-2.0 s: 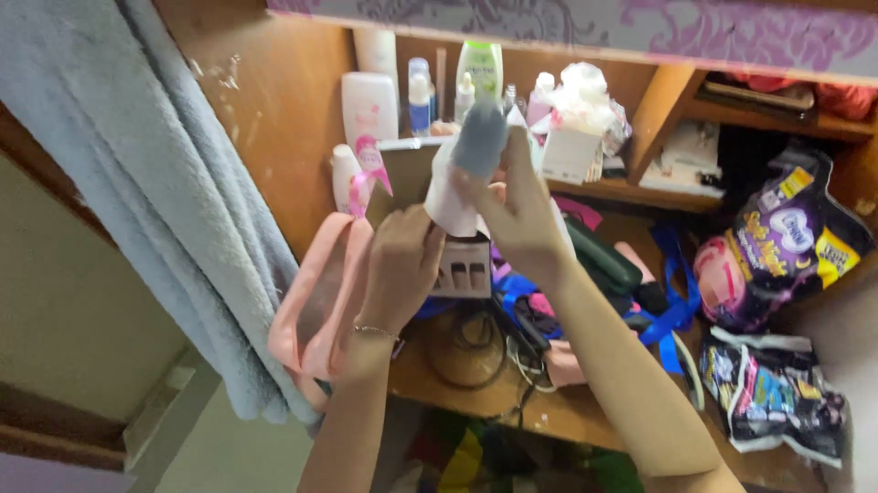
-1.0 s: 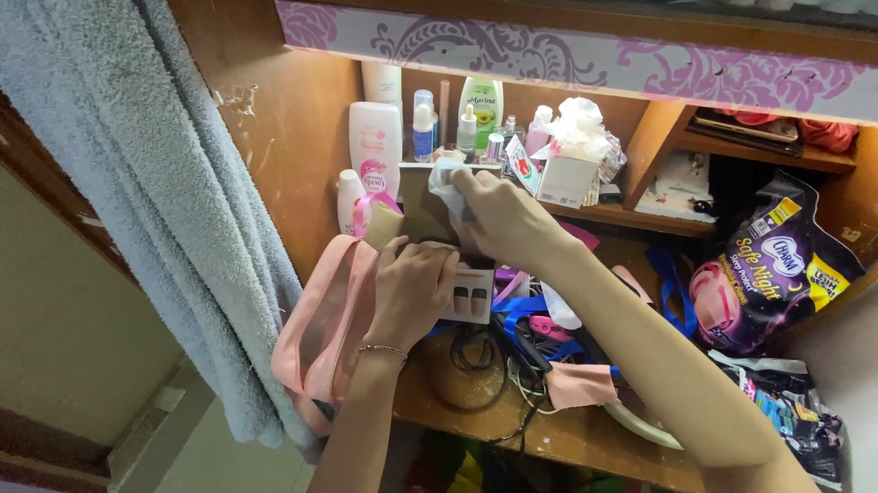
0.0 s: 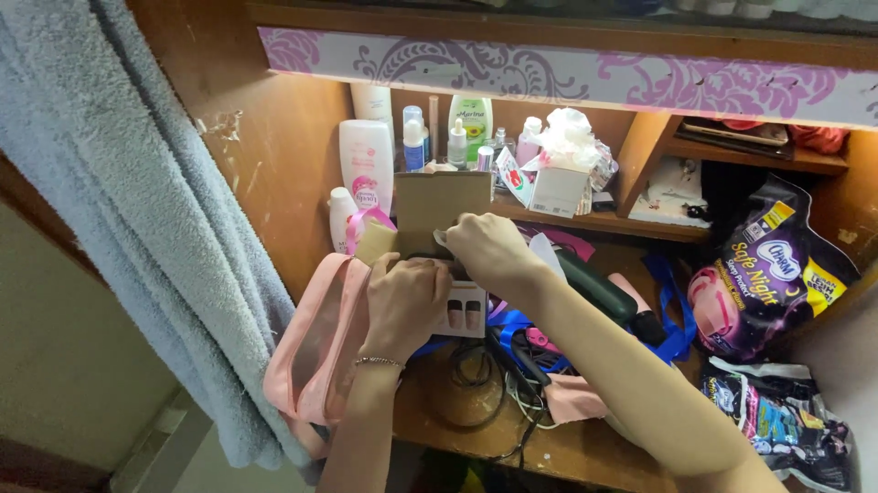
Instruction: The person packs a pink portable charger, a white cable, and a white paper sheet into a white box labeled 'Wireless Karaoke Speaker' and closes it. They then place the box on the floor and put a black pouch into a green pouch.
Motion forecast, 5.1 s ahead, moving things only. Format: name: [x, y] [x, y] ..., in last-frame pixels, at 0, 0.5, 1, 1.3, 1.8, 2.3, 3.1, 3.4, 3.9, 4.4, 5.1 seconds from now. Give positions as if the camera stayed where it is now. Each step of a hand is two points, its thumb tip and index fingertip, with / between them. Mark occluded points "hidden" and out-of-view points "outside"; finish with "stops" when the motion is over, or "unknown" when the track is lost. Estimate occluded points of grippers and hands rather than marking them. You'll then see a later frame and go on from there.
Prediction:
white karaoke speaker box: [446, 281] [448, 278] [452, 275] [432, 252] [429, 273] stops
white protective sleeve: [546, 256] [546, 256] [546, 256] [546, 256] [546, 256] [568, 280] [669, 313] [642, 339] [628, 335] [629, 327] [627, 369]
left hand: [450, 265]/[438, 292] [445, 260]/[441, 281] [463, 266]/[464, 259] [476, 280]/[480, 265] [564, 323]/[571, 313] [562, 328]/[562, 299] [589, 361]/[611, 364] [548, 357]/[584, 355] [539, 327]/[544, 295] [534, 314]/[539, 317] [522, 320]/[525, 323]
right hand: [467, 253]/[467, 255] [456, 256]/[456, 254] [468, 247]/[465, 227] [511, 264]/[506, 230] [599, 308]/[602, 286] [631, 348]/[634, 323] [670, 317]/[645, 303] [662, 321]/[676, 309] [663, 326]/[658, 331] [684, 325]/[679, 327] [667, 357]/[680, 370]

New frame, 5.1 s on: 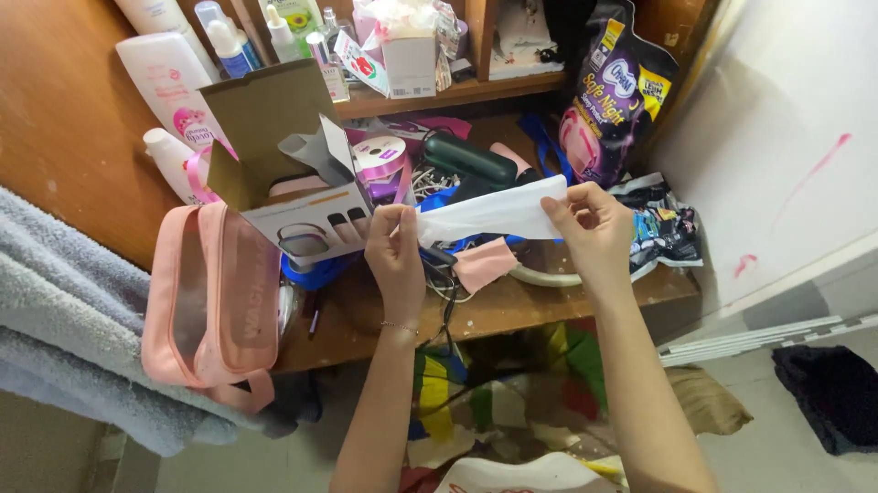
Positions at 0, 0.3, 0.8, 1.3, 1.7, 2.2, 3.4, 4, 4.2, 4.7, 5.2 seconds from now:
pink microphone with black head: [513, 162] [513, 162] [513, 162] [513, 162] [513, 162] [513, 162] [530, 154] [561, 98] [549, 104] [542, 110] [536, 116]
white protective sleeve: [494, 214] [509, 248] [558, 202] [554, 188] [533, 200] [500, 198] [494, 159] [488, 156] [483, 157] [481, 164] [482, 175]
left hand: [407, 211]/[413, 214] [417, 217]/[414, 207] [449, 191]/[442, 190] [450, 202]/[446, 184] [445, 212]/[445, 187] [495, 192]/[493, 173] [468, 179]/[464, 177] [475, 184]/[471, 183] [473, 183]/[468, 183] [472, 184]/[469, 183] [466, 187]/[466, 188]
right hand: [543, 199]/[556, 207] [565, 197]/[563, 203] [584, 179]/[576, 171] [583, 190]/[582, 158] [577, 194]/[575, 161] [524, 190]/[508, 177] [539, 159]/[547, 146] [605, 67]/[608, 45] [579, 67]/[580, 41] [569, 72]/[567, 51] [560, 73]/[557, 47]

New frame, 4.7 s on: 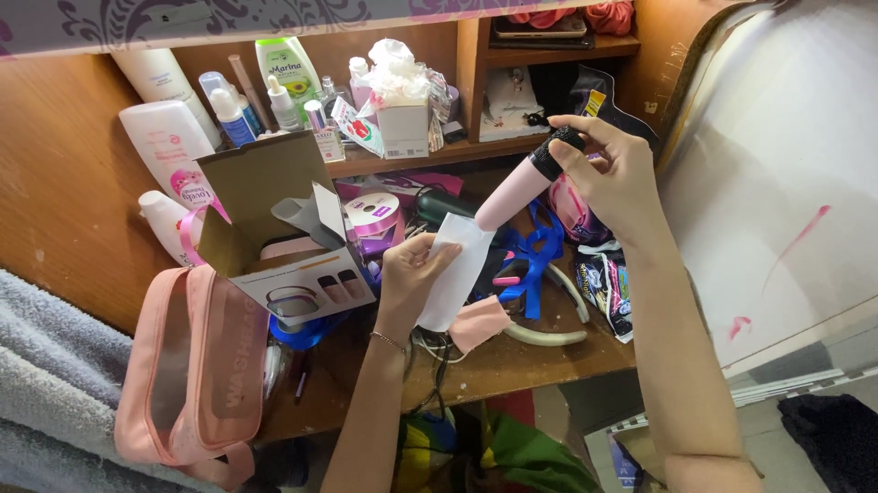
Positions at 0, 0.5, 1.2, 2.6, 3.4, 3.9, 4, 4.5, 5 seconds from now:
white karaoke speaker box: [284, 260] [284, 260] [284, 260] [284, 260] [295, 262] [303, 267] [303, 267] [292, 258] [292, 253]
pink microphone with black head: [527, 179] [521, 186] [492, 208] [420, 230] [241, 181] [180, 189] [195, 192] [259, 223] [284, 238]
white protective sleeve: [456, 271] [458, 270] [460, 283] [427, 253] [237, 197] [180, 207] [195, 204] [256, 224] [283, 239]
left hand: [460, 248]/[457, 247] [454, 249]/[455, 250] [474, 251]/[472, 235] [411, 209]/[412, 195] [290, 252]/[289, 253] stops
right hand: [550, 147]/[549, 126] [542, 148]/[539, 123] [510, 162]/[508, 135] [411, 262]/[410, 161] [245, 210]/[243, 139] [181, 194]/[180, 148] [202, 219]/[183, 160] [289, 240]/[287, 220] [320, 243]/[318, 239]

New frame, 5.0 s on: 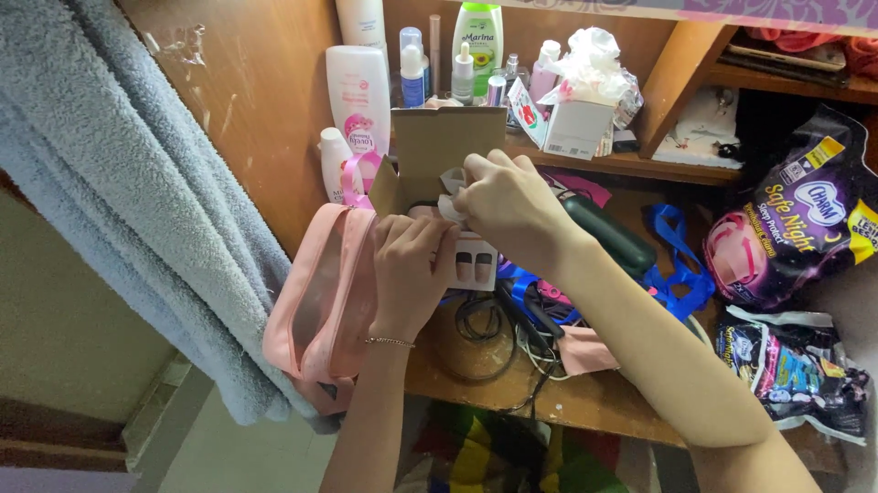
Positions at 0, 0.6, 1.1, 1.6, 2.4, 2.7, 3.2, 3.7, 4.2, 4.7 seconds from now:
left hand: [454, 226]/[455, 230] [458, 227]/[459, 231] [421, 221]/[363, 183] [439, 225]/[443, 216] [436, 233]/[439, 227] [433, 230]/[440, 222] [418, 232]/[400, 225] [408, 223]/[406, 214] [407, 232]/[407, 228] [419, 235]/[402, 229]
right hand: [474, 221]/[473, 216] [480, 243]/[485, 235] [474, 246]/[473, 187] [470, 236]/[466, 205] [494, 154]/[513, 96] [485, 200]/[472, 173] [486, 217]/[469, 207] [485, 224]/[469, 219] [482, 240]/[473, 230] [465, 252]/[504, 166]

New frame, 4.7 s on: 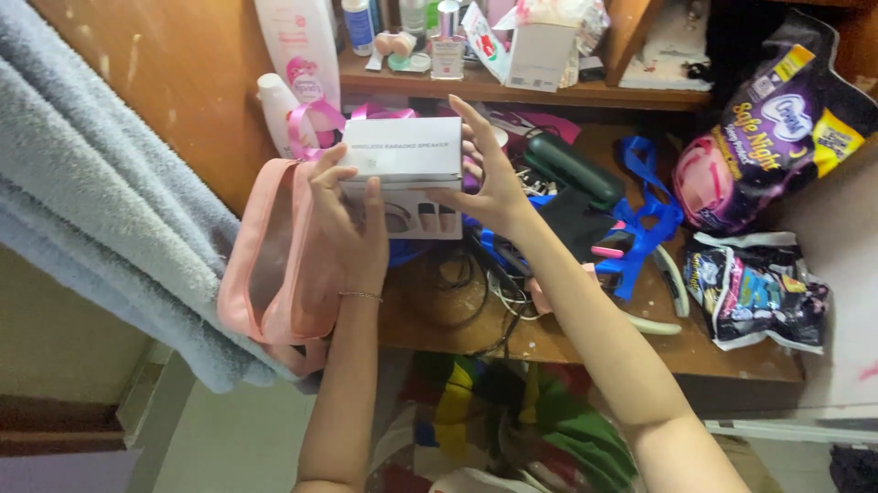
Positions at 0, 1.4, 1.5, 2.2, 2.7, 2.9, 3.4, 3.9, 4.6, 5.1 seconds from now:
white karaoke speaker box: [403, 178] [852, 485] outside outside outside outside [676, 479] [637, 459] [654, 477] [646, 483]
left hand: [371, 179]/[353, 174] [812, 458]/[852, 454] [847, 490]/outside outside [855, 475]/outside outside outside outside outside/[871, 466] [842, 451]/[841, 463]
right hand: [424, 196]/[458, 98] outside outside outside outside outside outside outside/[665, 487] [640, 491]/[678, 488] [645, 431]/[638, 437]

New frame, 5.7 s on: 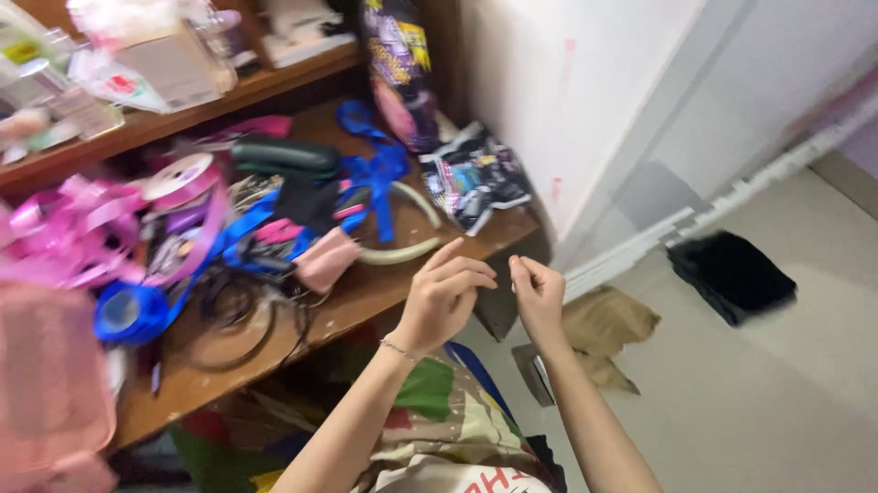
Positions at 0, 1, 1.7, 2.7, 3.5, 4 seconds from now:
dark green glasses case: [285, 157] [285, 157] [276, 136] [264, 130] [282, 158] [287, 169]
black cloth: [307, 203] [307, 203] [307, 203] [307, 203] [337, 181] [314, 130]
left hand: [473, 277]/[494, 287] [301, 292]/[321, 290] [262, 260]/[273, 247] [259, 136]/[231, 108] [239, 149]/[241, 120] [237, 149]/[243, 133]
right hand: [515, 258]/[515, 293] [427, 107]/[475, 59] [340, 160]/[331, 148] [288, 118]/[286, 111] [337, 170]/[347, 165] [324, 91]/[321, 98]

